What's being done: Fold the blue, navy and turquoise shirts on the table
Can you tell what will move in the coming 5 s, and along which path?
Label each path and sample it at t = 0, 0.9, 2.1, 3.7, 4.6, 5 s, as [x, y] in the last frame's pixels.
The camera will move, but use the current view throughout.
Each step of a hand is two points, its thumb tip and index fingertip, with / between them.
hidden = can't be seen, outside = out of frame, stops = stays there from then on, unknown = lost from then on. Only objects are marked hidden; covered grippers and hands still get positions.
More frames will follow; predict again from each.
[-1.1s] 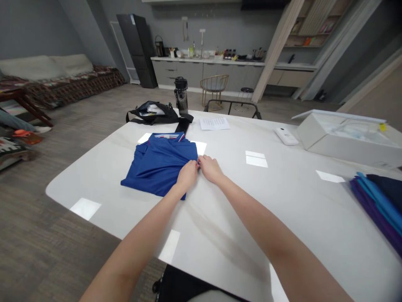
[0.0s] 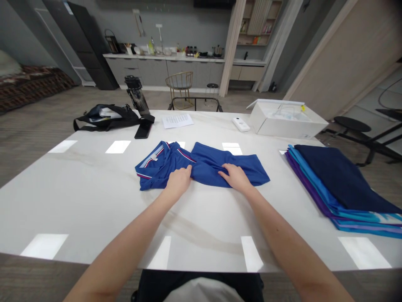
blue polo shirt with striped trim: [202, 166] [208, 189] [207, 196] [209, 192] [201, 190] [200, 174]
left hand: [190, 177]/[190, 170] [213, 192]/[213, 184] [169, 157]/[171, 153] [135, 166]/[131, 154] [178, 138]/[177, 138] [182, 125]/[181, 123]
right hand: [220, 171]/[221, 168] [178, 278]/[185, 266] [224, 171]/[227, 172] [261, 176]/[270, 175] [221, 140]/[222, 142] [219, 128]/[220, 129]

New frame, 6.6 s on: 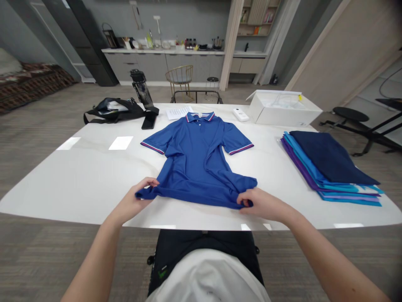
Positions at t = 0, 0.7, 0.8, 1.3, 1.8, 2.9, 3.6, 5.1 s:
blue polo shirt with striped trim: [198, 159] [201, 167] [200, 167] [202, 170] [202, 165] [201, 164] [202, 160] [203, 165]
left hand: [156, 196]/[160, 187] [175, 208]/[177, 200] [170, 209]/[174, 201] [157, 206]/[157, 205] [169, 153]/[171, 151] [147, 128]/[145, 127] [187, 120]/[185, 120] unknown
right hand: [241, 210]/[240, 207] [245, 188]/[249, 189] [251, 191]/[255, 192] [275, 214]/[279, 210] [239, 152]/[241, 153] [264, 130]/[264, 129] [223, 120]/[224, 121] [257, 126]/[258, 127]

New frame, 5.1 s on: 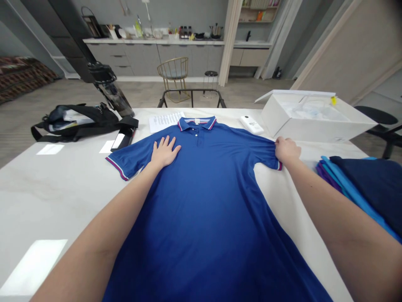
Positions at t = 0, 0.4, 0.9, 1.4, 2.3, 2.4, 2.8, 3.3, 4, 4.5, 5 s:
blue polo shirt with striped trim: [201, 197] [205, 199] [208, 213] [208, 213] [202, 224] [201, 222] [202, 224] [202, 219] [206, 218] [209, 211] [209, 208]
right hand: [277, 143]/[277, 143] [247, 151]/[249, 149] [237, 186]/[237, 174] [249, 246]/[243, 222] outside outside outside outside outside outside outside

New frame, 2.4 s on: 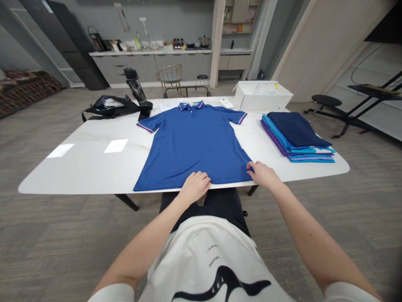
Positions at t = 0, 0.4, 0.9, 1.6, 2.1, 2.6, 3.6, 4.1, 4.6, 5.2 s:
left hand: [210, 183]/[209, 183] [210, 183]/[209, 184] [201, 187]/[202, 184] [168, 189]/[171, 187] [154, 189]/[159, 187] [153, 185]/[154, 183] [177, 156]/[178, 151] [179, 144]/[178, 140] [169, 119]/[165, 118] [174, 115]/[170, 112]
right hand: [250, 172]/[248, 169] [257, 178]/[254, 179] [260, 180]/[256, 178] [217, 187]/[216, 183] [184, 185]/[185, 186] [175, 187]/[177, 182] [199, 147]/[202, 144] [213, 137]/[216, 137] [226, 114]/[228, 114] [217, 111]/[219, 110]

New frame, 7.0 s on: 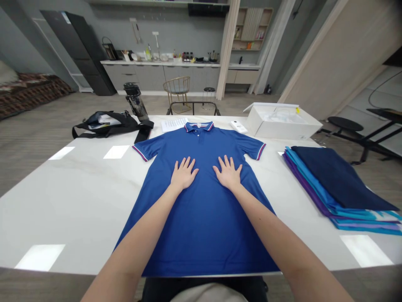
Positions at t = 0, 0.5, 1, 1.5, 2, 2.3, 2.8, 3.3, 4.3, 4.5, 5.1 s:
blue polo shirt with striped trim: [202, 185] [202, 185] [202, 185] [202, 185] [202, 185] [202, 185] [202, 185] [202, 185] [201, 182] [202, 182] [205, 176]
left hand: [198, 169]/[195, 159] [197, 181]/[194, 170] [196, 175]/[192, 164] [205, 201]/[205, 185] [206, 246]/[208, 221] [205, 251]/[207, 225] [204, 261]/[205, 238] [201, 246]/[196, 252] [227, 129]/[227, 127] [229, 131]/[230, 131] [222, 120]/[222, 119]
right hand: [214, 166]/[219, 157] [214, 170]/[219, 162] [230, 169]/[234, 159] [219, 204]/[217, 188] [227, 239]/[226, 213] [243, 240]/[246, 218] [251, 261]/[248, 242] [228, 247]/[236, 256] [259, 141]/[260, 141] [258, 142]/[261, 143] [227, 113]/[230, 119]

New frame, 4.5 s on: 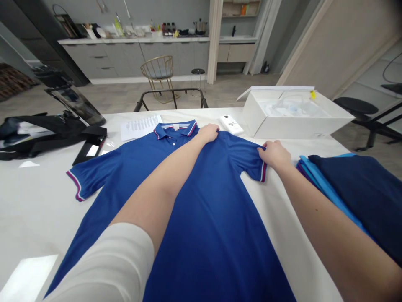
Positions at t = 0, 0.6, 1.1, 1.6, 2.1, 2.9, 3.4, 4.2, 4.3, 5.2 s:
blue polo shirt with striped trim: [187, 200] [181, 205] [176, 212] [174, 209] [176, 206] [156, 251] [142, 264] outside outside outside
left hand: [217, 133]/[219, 131] [204, 119]/[205, 117] [181, 159]/[173, 157] [168, 146]/[167, 146] [159, 141]/[159, 133] [191, 211]/[197, 201] [207, 263]/[214, 253] outside outside outside
right hand: [259, 147]/[263, 148] [200, 117]/[209, 128] [202, 136]/[198, 128] [201, 131]/[204, 131] [198, 131]/[203, 126] [197, 206]/[199, 201] [218, 269]/[217, 254] outside outside outside

